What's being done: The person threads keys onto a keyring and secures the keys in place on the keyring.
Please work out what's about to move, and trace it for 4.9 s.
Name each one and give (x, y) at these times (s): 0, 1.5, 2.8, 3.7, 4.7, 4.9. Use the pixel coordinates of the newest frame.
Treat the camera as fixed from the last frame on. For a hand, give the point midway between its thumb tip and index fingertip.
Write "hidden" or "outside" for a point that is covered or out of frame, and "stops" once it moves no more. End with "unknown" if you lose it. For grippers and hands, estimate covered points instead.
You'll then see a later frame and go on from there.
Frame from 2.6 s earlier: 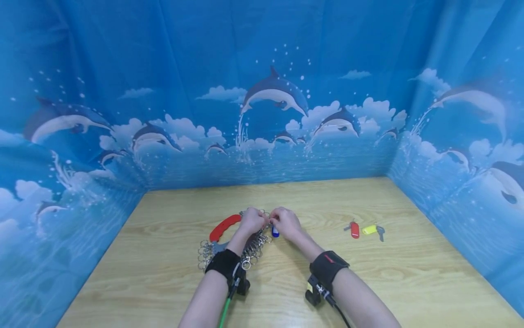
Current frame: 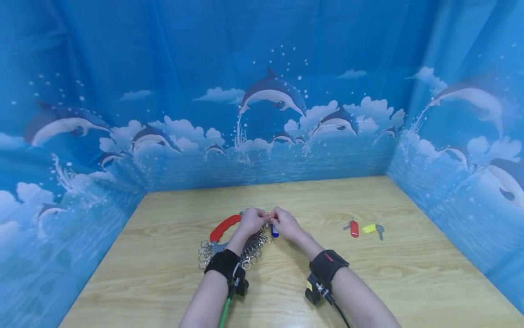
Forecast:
key with red tag: (354, 229) (354, 229) (351, 234) (354, 234) (320, 228) (310, 230)
left hand: (266, 221) (256, 242) (259, 244) (258, 241) (257, 247) (258, 242)
right hand: (269, 220) (283, 233) (350, 227) (353, 227) (315, 217) (306, 220)

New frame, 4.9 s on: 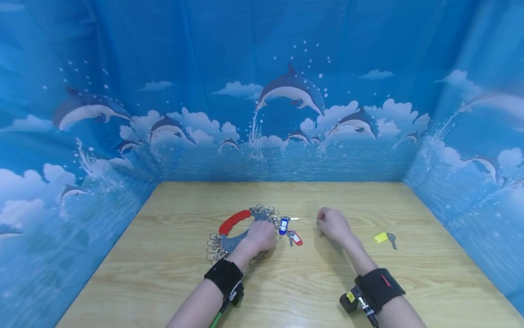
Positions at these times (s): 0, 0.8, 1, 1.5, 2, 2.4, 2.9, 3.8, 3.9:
key with red tag: (321, 232) (294, 234) (290, 238) (288, 240) (287, 239) (279, 234) (275, 233) stops
left hand: (267, 240) (269, 233) (268, 233) (271, 237) (268, 235) (267, 231) stops
right hand: (317, 221) (292, 228) (288, 229) (284, 230) (280, 228) (275, 223) stops

